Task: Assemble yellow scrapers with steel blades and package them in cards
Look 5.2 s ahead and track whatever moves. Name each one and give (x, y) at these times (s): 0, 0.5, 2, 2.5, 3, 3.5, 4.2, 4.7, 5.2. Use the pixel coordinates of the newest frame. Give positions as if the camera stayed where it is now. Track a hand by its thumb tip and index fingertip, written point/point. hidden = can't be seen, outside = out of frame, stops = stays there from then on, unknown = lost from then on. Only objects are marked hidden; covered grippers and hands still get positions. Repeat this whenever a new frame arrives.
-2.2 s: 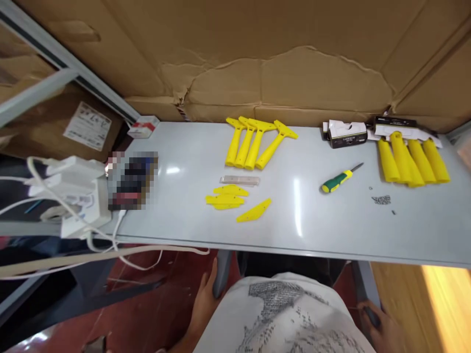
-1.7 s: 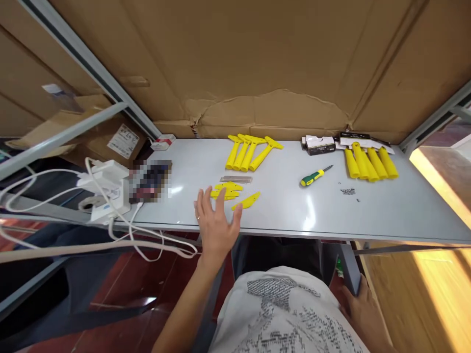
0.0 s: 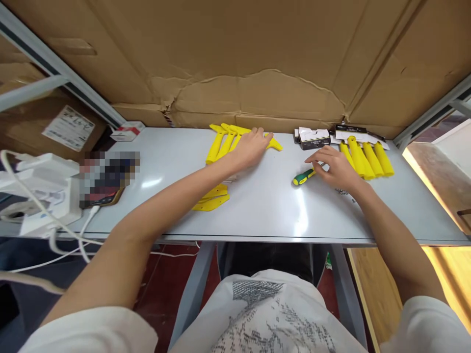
yellow scraper handle: (258, 150) (247, 123) (258, 165) (257, 166) (258, 168) (256, 168) (264, 169) stops
steel scraper blade: (222, 175) (222, 175) (298, 164) (301, 163) (300, 169) (307, 150) (300, 146) (296, 150) (313, 159)
left hand: (263, 144)/(269, 138) (253, 121)/(261, 99) (258, 169)/(274, 163) (260, 170)/(274, 164) (261, 172)/(275, 166) (262, 172)/(276, 166) (268, 169)/(283, 162) stops
right hand: (315, 163)/(307, 163) (254, 185)/(253, 189) (307, 160)/(307, 151) (309, 159)/(316, 147) (310, 159)/(313, 154) (318, 153)/(324, 154) (299, 168)/(302, 156) (298, 171)/(298, 161) (316, 160)/(336, 135)

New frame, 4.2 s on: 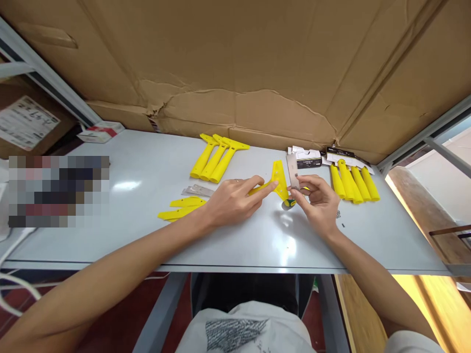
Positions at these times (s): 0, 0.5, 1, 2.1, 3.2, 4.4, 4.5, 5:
yellow scraper handle: (254, 190) (255, 192) (255, 191) (267, 204) (259, 194) (259, 196) (258, 196) (261, 213)
steel scraper blade: (293, 171) (289, 175) (306, 187) (294, 198) (287, 187) (287, 192) (286, 193) (291, 217)
left hand: (258, 191)/(275, 185) (258, 193)/(274, 187) (259, 193)/(276, 187) (263, 206)/(282, 202) (253, 195)/(285, 187) (256, 198)/(288, 187) (252, 195)/(286, 186) (262, 215)/(286, 212)
right hand: (291, 192)/(295, 180) (289, 196)/(291, 186) (310, 187)/(329, 164) (292, 193)/(290, 193) (283, 200)/(279, 191) (284, 203)/(285, 209) (284, 202)/(281, 205) (297, 193)/(293, 196)

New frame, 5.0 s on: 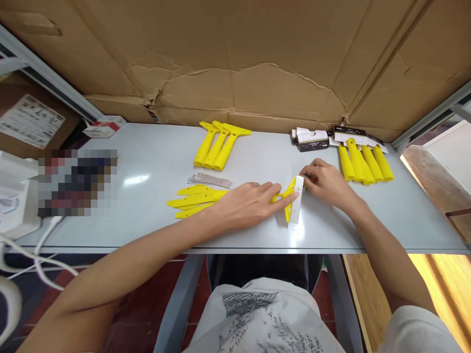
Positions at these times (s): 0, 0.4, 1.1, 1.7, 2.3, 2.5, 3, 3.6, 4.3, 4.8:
yellow scraper handle: (266, 198) (256, 196) (229, 157) (242, 171) (245, 184) (246, 186) (246, 180) (247, 179) stops
steel scraper blade: (297, 200) (294, 204) (266, 154) (277, 173) (279, 180) (280, 195) (283, 179) (288, 167) (291, 168) (293, 169)
yellow blade cover plate: (193, 211) (193, 211) (202, 227) (248, 221) (272, 203) (295, 173) (296, 179) (289, 179) (285, 181) (284, 181)
left hand: (268, 199)/(292, 195) (275, 201)/(294, 196) (237, 157)/(262, 150) (249, 171)/(272, 166) (264, 190)/(276, 183) (265, 191)/(279, 186) (262, 180)/(282, 174) (265, 177)/(282, 171) (265, 180)/(283, 176) (266, 184)/(288, 178)
right hand: (303, 177)/(299, 180) (307, 170)/(300, 172) (217, 234)/(214, 229) (266, 220)/(258, 218) (283, 199)/(273, 198) (297, 177)/(298, 154) (298, 175)/(300, 148) (293, 179)/(294, 179) (284, 184)/(293, 182) (284, 181)/(288, 177)

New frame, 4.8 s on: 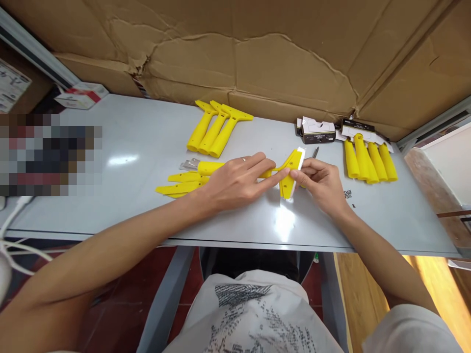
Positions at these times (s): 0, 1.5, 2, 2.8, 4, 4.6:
steel scraper blade: (300, 162) (290, 176) (292, 174) (290, 169) (286, 160) (282, 153)
yellow blade cover plate: (290, 174) (282, 170) (283, 171) (281, 168) (277, 160) (273, 153)
left hand: (269, 176)/(294, 171) (282, 174)/(282, 151) (282, 175)/(280, 159) (282, 174)/(276, 163) (283, 166)/(271, 155) (276, 162)/(268, 149)
right hand: (291, 174)/(293, 170) (286, 179)/(283, 182) (290, 178)/(286, 184) (291, 178)/(280, 177) (290, 177)/(285, 180) (371, 151)/(366, 147)

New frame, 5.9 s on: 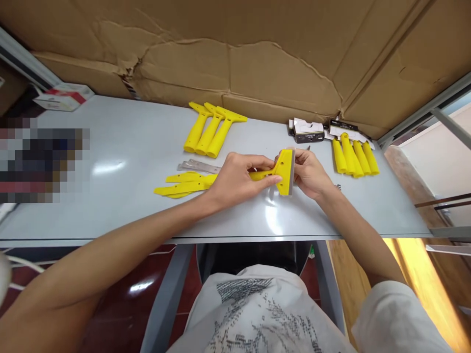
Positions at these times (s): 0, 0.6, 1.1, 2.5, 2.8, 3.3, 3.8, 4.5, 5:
yellow scraper handle: (254, 176) (256, 176) (257, 178) (241, 184) (245, 189) (244, 191) (249, 201) (249, 205) (248, 205)
steel scraper blade: (292, 173) (292, 174) (293, 177) (273, 151) (274, 157) (280, 163) (288, 175) (292, 185) (291, 183)
yellow blade cover plate: (284, 173) (284, 173) (286, 176) (267, 154) (269, 160) (274, 164) (281, 178) (284, 184) (283, 183)
small dark screw: hidden hidden hidden (260, 146) (264, 153) (269, 156) (278, 170) hidden hidden
small dark screw: (328, 177) (328, 177) (328, 177) (328, 177) (327, 178) (325, 168) (290, 169) (280, 173) (280, 174)
left hand: (281, 178)/(279, 170) (280, 179)/(278, 172) (281, 181)/(280, 174) (274, 160)/(262, 148) (272, 163)/(265, 157) (279, 167)/(268, 159) (291, 182)/(276, 172) (295, 189)/(279, 179) (295, 188)/(280, 179)
right hand: (278, 162)/(283, 164) (286, 173)/(288, 170) (284, 167)/(286, 168) (332, 171)/(334, 173) (330, 179)/(328, 179) (330, 169)/(327, 173) (292, 171)/(288, 172) (283, 177)/(276, 176) (282, 176)/(278, 176)

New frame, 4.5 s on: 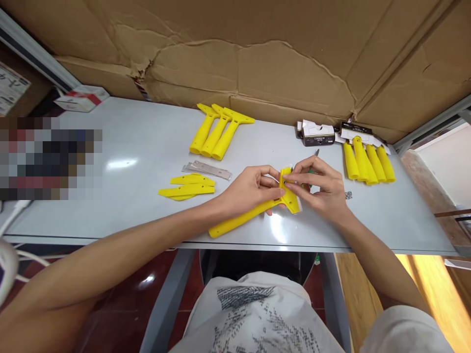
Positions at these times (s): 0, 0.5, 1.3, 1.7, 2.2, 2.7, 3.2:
yellow scraper handle: (251, 213) (250, 213) (252, 211) (264, 193) (266, 191) (237, 175) (242, 174)
steel scraper blade: (298, 193) (297, 191) (297, 187) (301, 183) (304, 183) (285, 172) (284, 179)
yellow blade cover plate: (289, 191) (288, 190) (290, 189) (292, 190) (294, 185) (280, 173) (279, 181)
green and yellow screwdriver: (311, 171) (311, 171) (311, 171) (311, 171) (311, 171) (309, 173) (334, 156)
left hand: (302, 198)/(284, 185) (302, 196)/(285, 186) (301, 197)/(286, 183) (295, 198)/(283, 190) (291, 189)/(278, 192) (272, 178)/(268, 180) (274, 184)/(270, 185)
right hand: (288, 183)/(281, 182) (288, 182)/(283, 183) (295, 177)/(295, 155) (282, 192)/(292, 184) (294, 189)/(293, 188) (315, 180)/(299, 177) (342, 149)/(360, 127)

